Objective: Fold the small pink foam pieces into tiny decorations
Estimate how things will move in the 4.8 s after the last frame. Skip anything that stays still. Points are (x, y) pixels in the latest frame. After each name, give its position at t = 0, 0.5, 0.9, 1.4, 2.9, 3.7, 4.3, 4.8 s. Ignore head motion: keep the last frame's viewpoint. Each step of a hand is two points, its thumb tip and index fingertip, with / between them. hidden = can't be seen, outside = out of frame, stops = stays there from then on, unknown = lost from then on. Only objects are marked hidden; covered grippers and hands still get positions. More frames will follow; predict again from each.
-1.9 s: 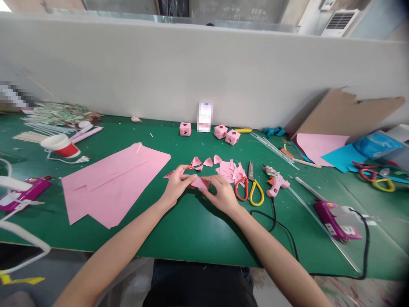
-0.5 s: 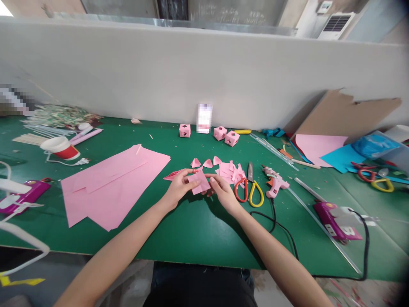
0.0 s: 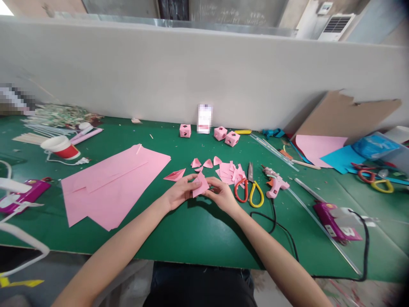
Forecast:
left hand: (203, 182)/(204, 178) (204, 187)/(203, 178) (202, 182)/(201, 175) (200, 182)/(195, 169) (201, 182)/(195, 173) stops
right hand: (200, 191)/(198, 183) (200, 193)/(199, 189) (206, 183)/(204, 185) (205, 185)/(204, 186) (208, 178)/(207, 186) (206, 181)/(207, 189) (202, 185)/(205, 193) (201, 187)/(204, 196)

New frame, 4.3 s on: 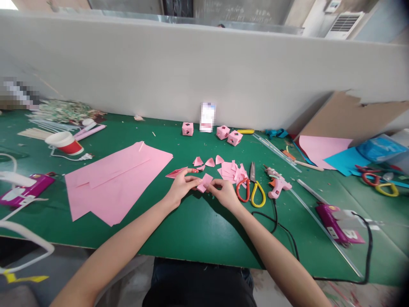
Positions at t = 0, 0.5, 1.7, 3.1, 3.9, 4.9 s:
left hand: (203, 180)/(197, 172) (203, 180)/(197, 172) (205, 181)/(199, 170) (206, 183)/(197, 168) (203, 178)/(201, 170) (197, 173)/(197, 169)
right hand: (204, 184)/(207, 192) (203, 185)/(206, 194) (199, 190)/(198, 194) (200, 190)/(201, 193) (204, 184)/(201, 187) (207, 180)/(202, 188)

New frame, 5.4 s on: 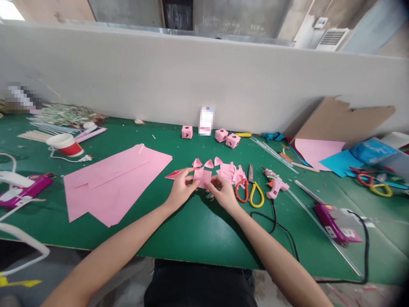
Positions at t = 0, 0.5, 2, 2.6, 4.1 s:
small pink folded square: (203, 178) (203, 183) (206, 179) (206, 181) (202, 188)
right hand: (205, 183)/(208, 184) (217, 173)/(210, 173) (209, 181)/(209, 181) (208, 182)/(209, 182) (206, 186)/(205, 184)

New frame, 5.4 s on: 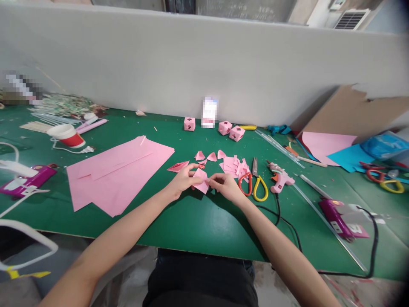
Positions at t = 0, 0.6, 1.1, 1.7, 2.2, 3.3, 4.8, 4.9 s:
right hand: (205, 180)/(208, 186) (205, 181)/(207, 186) (207, 178)/(209, 181) (219, 166)/(212, 173) (212, 173)/(209, 176) (209, 178)/(212, 179) (208, 177)/(208, 180) (208, 177)/(208, 180)

